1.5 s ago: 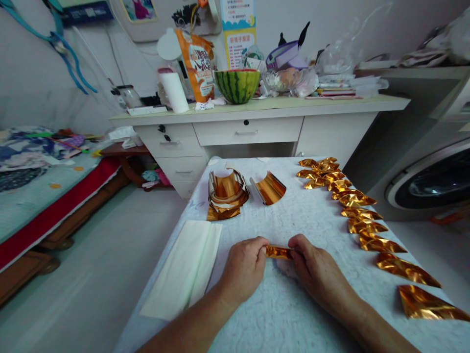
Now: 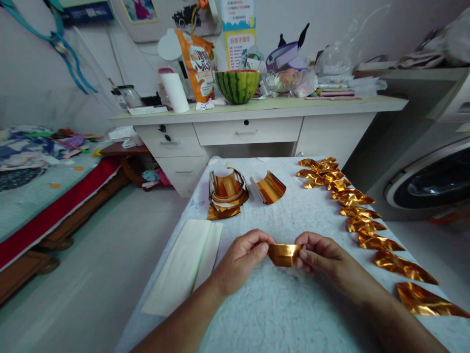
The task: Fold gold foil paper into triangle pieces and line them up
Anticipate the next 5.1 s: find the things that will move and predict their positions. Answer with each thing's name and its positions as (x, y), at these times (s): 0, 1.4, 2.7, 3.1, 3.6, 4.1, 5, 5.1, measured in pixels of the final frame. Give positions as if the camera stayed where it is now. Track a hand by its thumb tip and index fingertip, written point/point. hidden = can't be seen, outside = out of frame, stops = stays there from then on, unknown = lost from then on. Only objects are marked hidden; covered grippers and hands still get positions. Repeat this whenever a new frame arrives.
folded gold foil piece: (283, 254) (288, 258) (285, 245) (283, 245) (318, 219) (320, 191) (314, 187) (315, 187)
left hand: (270, 245)/(274, 249) (278, 262)/(273, 260) (270, 251)/(270, 239) (268, 247)/(270, 236) (270, 256)/(273, 232) (270, 259)/(275, 235) stops
right hand: (298, 250)/(296, 255) (304, 259)/(302, 257) (294, 242)/(296, 247) (294, 243)/(295, 249) (336, 215)/(335, 216) (334, 189)/(331, 192) (323, 182)/(321, 183) (312, 186)/(308, 189)

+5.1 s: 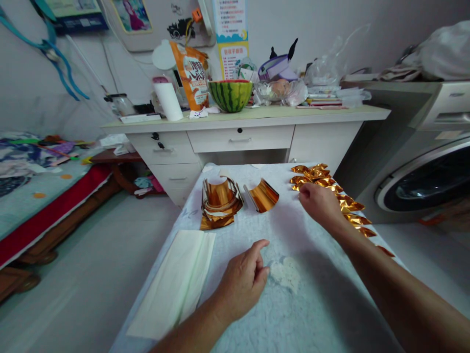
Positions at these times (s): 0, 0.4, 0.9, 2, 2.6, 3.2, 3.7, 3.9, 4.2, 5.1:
gold foil sheet with white back: (264, 195) (264, 195) (262, 194) (273, 191) (284, 235) (264, 249) (264, 253) (266, 256) (272, 271) (276, 265)
left hand: (263, 270)/(270, 246) (263, 271)/(272, 251) (264, 270)/(273, 256) (264, 272)/(275, 262) (265, 258)/(255, 230) (254, 245)/(241, 224) (256, 249)/(243, 227) (250, 253)/(240, 225) (263, 262)/(272, 253) (261, 262)/(264, 263)
right hand: (304, 193)/(301, 196) (268, 215)/(266, 211) (264, 208)/(262, 213) (283, 200)/(283, 206) (301, 224)/(292, 217) (290, 248)/(280, 229) (286, 267)/(265, 252) (293, 275)/(267, 261) (304, 286)/(274, 278) (291, 259)/(296, 248)

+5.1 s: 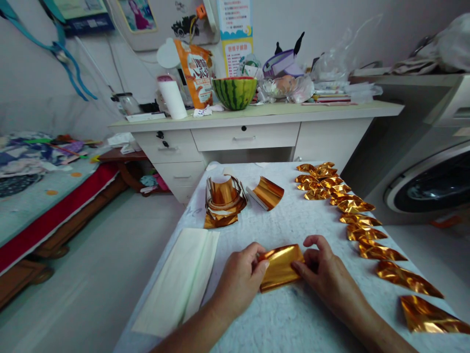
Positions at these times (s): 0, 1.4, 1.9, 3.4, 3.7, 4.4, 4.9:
left hand: (265, 262)/(268, 263) (254, 264)/(262, 261) (254, 265)/(263, 262) (265, 275)/(271, 274) (262, 270)/(270, 267) (266, 271)/(269, 273) (279, 292)/(274, 275)
right hand: (296, 260)/(302, 249) (294, 265)/(283, 259) (295, 266)/(283, 260) (304, 275)/(291, 271) (303, 273)/(292, 270) (301, 268)/(289, 264) (285, 273)/(287, 266)

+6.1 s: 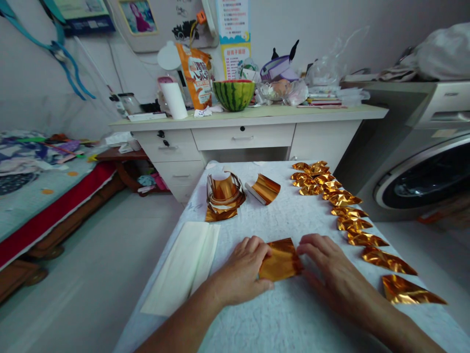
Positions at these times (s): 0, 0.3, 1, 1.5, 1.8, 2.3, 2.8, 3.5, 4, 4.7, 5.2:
gold foil sheet with white back: (281, 260) (276, 261) (279, 249) (283, 239) (279, 253) (280, 250) stops
left hand: (270, 287)/(272, 263) (277, 291)/(273, 265) (273, 265)/(267, 272) (277, 265)/(274, 254) (275, 267)/(270, 275) (269, 258)/(272, 266) (266, 257)/(266, 263) (264, 256)/(264, 260) (262, 258)/(266, 255) (266, 259)/(267, 259) (265, 254)/(265, 261)
right hand: (309, 268)/(298, 257) (301, 274)/(279, 268) (289, 260)/(289, 267) (302, 252)/(293, 254) (289, 263)/(289, 272) (296, 257)/(293, 265) (296, 253)/(296, 260) (296, 253)/(297, 260) (296, 254)/(300, 255) (297, 253)/(295, 253) (297, 254)/(298, 257)

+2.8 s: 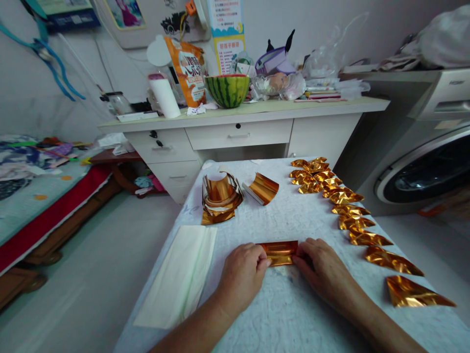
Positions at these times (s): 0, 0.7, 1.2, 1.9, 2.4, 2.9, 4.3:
left hand: (265, 261)/(265, 267) (263, 259)/(263, 263) (260, 261)/(265, 259) (265, 263)/(266, 263) (264, 258)/(263, 265) (263, 259)/(263, 264) (258, 260)/(256, 254)
right hand: (296, 256)/(297, 263) (296, 255)/(297, 262) (296, 256)/(300, 257) (297, 255)/(295, 255) (297, 256)/(298, 259) (293, 258)/(288, 263) (288, 255)/(291, 250)

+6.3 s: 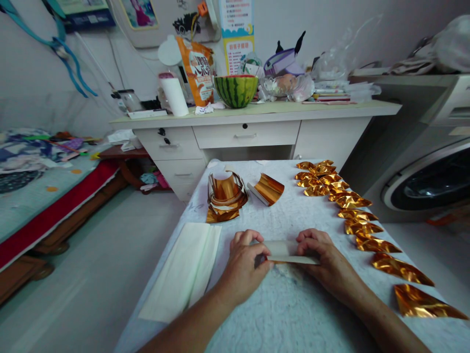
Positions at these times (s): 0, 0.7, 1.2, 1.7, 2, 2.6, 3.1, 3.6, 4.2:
gold foil sheet with white back: (284, 253) (287, 255) (295, 240) (275, 231) (277, 244) (284, 250) (280, 254) (282, 254) (285, 260)
left hand: (270, 263)/(271, 262) (267, 247)/(269, 249) (279, 265)/(284, 253) (283, 256)/(279, 233) (264, 238)/(273, 234) (257, 240)/(267, 242) (261, 245)/(255, 233) (260, 250)/(267, 248) (265, 262)/(280, 261)
right hand: (299, 258)/(298, 258) (302, 247)/(297, 246) (307, 242)/(305, 237) (282, 271)/(273, 241) (298, 257)/(295, 253) (296, 242)/(295, 241) (298, 242)/(303, 233) (300, 245)/(298, 243) (310, 256)/(297, 252)

